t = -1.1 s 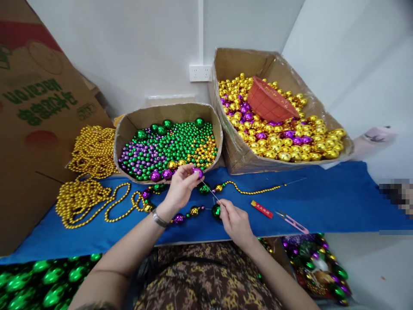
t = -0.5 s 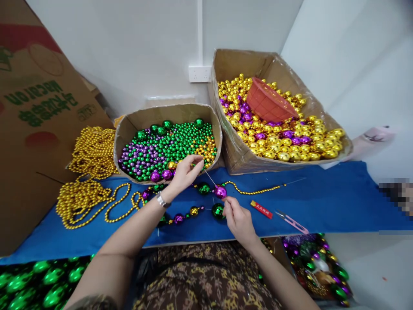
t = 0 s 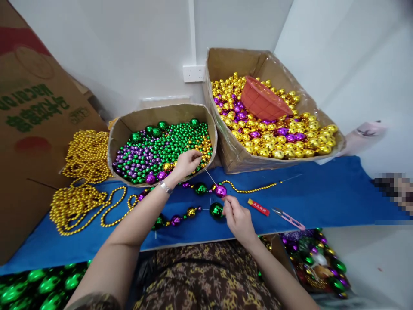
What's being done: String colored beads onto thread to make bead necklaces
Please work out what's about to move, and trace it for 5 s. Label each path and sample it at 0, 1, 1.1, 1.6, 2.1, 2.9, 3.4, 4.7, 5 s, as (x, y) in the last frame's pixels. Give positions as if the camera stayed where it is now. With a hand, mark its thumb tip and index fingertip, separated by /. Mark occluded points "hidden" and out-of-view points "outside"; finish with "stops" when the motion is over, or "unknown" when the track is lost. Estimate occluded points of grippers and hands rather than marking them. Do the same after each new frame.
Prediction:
multicolored bead necklace strand: (176, 220) (176, 220) (176, 220) (175, 220) (177, 216) (219, 205) (178, 219) (170, 224) (168, 226)
long beading needle: (211, 178) (224, 190) (230, 196) (240, 196) (258, 192) hidden hidden hidden hidden
large purple bead: (221, 191) (227, 196) (229, 197) hidden hidden (229, 204) stops
left hand: (201, 159)/(204, 158) (223, 184)/(221, 178) (228, 187)/(227, 184) (237, 195)/(238, 197) (239, 199)/(239, 201) (246, 186)/(241, 190) (249, 210)/(250, 214) (256, 219)/(259, 225) (254, 210)/(256, 214)
right hand: (226, 202)/(222, 199) (231, 201)/(227, 202) (231, 202)/(228, 205) (238, 203)/(238, 196) (276, 185)/(275, 187) (308, 184)/(308, 178) (290, 187)/(289, 186) (270, 233)/(260, 222) (260, 232)/(247, 221)

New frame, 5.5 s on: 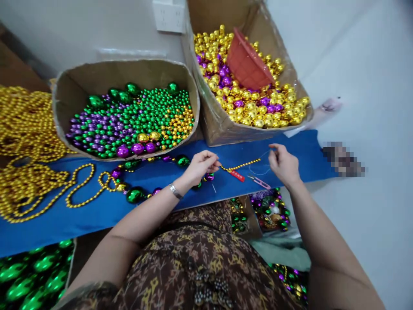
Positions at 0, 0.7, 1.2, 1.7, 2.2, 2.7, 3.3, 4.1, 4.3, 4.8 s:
multicolored bead necklace strand: (157, 191) (157, 193) (157, 194) (149, 196) (170, 173) (157, 187) (156, 189) (156, 189) (156, 190) (152, 189)
long beading needle: hidden hidden hidden hidden hidden hidden hidden (262, 157) (224, 169) (213, 166)
large purple bead: (210, 177) (211, 178) (212, 179) (206, 180) (196, 175) hidden hidden (203, 171) stops
small green bead: hidden hidden (220, 178) (213, 179) (208, 174) hidden hidden (217, 171) hidden hidden
left hand: (220, 156)/(217, 159) (225, 168)/(226, 171) (204, 187)/(203, 179) (188, 190)/(190, 176) (167, 177)/(173, 166) (217, 175)/(220, 170) (234, 165)/(230, 168) (215, 162)/(215, 163) (218, 166)/(217, 168) (210, 170)/(209, 174)
right hand: (270, 152)/(268, 145) (225, 163)/(223, 165) (245, 159)/(243, 164) (247, 159)/(246, 164) (271, 163)/(267, 167) (260, 168)/(256, 170) (256, 168)/(251, 165) (259, 162)/(258, 163) (226, 165)/(225, 168) (211, 161)/(205, 163)

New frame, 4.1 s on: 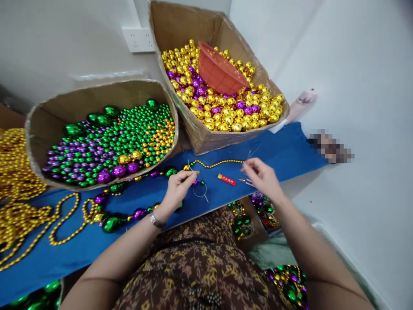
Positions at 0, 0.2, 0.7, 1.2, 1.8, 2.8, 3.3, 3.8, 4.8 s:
long beading needle: (246, 161) (207, 181) (196, 179) (184, 184) stops
left hand: (198, 175)/(199, 175) (201, 178)/(202, 180) (193, 184)/(194, 188) (183, 187)/(186, 183) (182, 190)/(186, 186) stops
right hand: (244, 167)/(243, 167) (208, 177)/(209, 179) (194, 174)/(190, 176) (193, 175)/(194, 179) (194, 181)/(195, 187) (193, 182)/(195, 189) (192, 181)/(194, 186) (192, 183)/(194, 188) (192, 181)/(192, 185)

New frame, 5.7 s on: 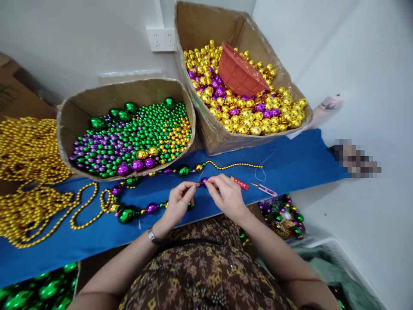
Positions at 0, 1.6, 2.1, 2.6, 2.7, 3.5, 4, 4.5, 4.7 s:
multicolored bead necklace strand: (152, 208) hidden (156, 199) (155, 201) (155, 201) (154, 202) (155, 202) (152, 206) (150, 209)
left hand: (197, 186)/(198, 187) (191, 181)/(194, 184) (198, 185)/(198, 185) (201, 188)/(201, 188) (201, 189)/(202, 188) (200, 190)/(202, 188) (199, 191)/(203, 187) (200, 188)/(203, 190) (189, 183)/(191, 171)

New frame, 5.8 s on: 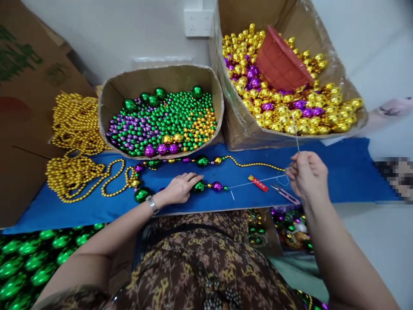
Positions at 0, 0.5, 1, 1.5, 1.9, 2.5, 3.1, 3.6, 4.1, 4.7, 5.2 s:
multicolored bead necklace strand: (199, 187) (197, 182) (198, 179) (195, 179) (197, 183) (182, 186) (184, 184) (171, 186) (168, 186) (169, 188) (155, 193)
long beading needle: (297, 139) (314, 133) (360, 92) (383, 134) (329, 138) (327, 140) (318, 147) (200, 164) (167, 178) (160, 187) (150, 200)
large purple bead: (217, 186) (218, 182) (215, 178) (215, 179) (217, 181) (226, 184) (221, 184) (215, 183) (208, 181) stops
small green bead: (226, 188) (229, 180) (224, 176) (226, 178) (227, 180) (236, 182) (230, 183) (220, 187) (210, 190) stops
left hand: (188, 190)/(203, 175) (201, 192)/(205, 180) (203, 187)/(202, 180) (202, 191)/(203, 173) (189, 188)/(195, 173) (189, 190)/(187, 189) (193, 186)/(192, 183) (164, 195)/(167, 180) (163, 191)/(164, 186) (163, 197)/(164, 174) (159, 198)/(157, 184)
right hand: (300, 151)/(296, 160) (315, 144)/(313, 154) (353, 129)/(344, 143) (369, 141)/(360, 152) (330, 140)/(323, 152) (327, 151)/(318, 156) (308, 157)/(307, 161) (209, 176)/(207, 177) (181, 185)/(180, 182) (165, 189)/(163, 188) (164, 199)/(162, 199)

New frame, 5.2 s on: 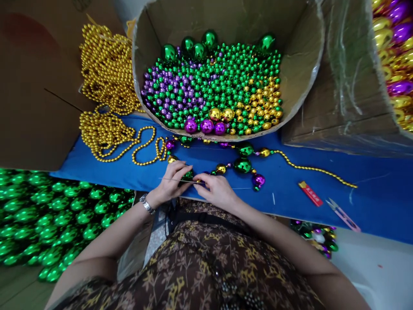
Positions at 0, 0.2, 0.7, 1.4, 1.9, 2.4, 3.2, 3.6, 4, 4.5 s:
multicolored bead necklace strand: (188, 175) (189, 176) (198, 178) (190, 183) (185, 174) (193, 169) (207, 189) (200, 145) (222, 174) (210, 173)
long beading needle: (181, 180) (177, 185) hidden hidden hidden (213, 196) hidden outside outside hidden
large purple bead: (259, 181) (259, 181) (259, 181) (259, 181) (259, 181) (259, 181) (265, 194) (247, 183) (236, 176) hidden
small green bead: (256, 189) (256, 189) (256, 189) (256, 189) (256, 189) (271, 196) (314, 217) (258, 184) (245, 176) hidden
left hand: (191, 181)/(193, 166) (191, 182)/(193, 170) (197, 186)/(203, 171) (174, 169)/(183, 165) (167, 152)/(175, 148) (166, 147)/(173, 144) (270, 203)/(275, 182) (232, 174)/(230, 171) (228, 181)/(230, 170) (214, 180)/(224, 159)
right hand: (196, 184)/(193, 181) (194, 184)/(194, 186) (206, 187)/(209, 191) (209, 198)/(210, 203) (216, 207)/(219, 211) (236, 201)/(237, 207) unknown

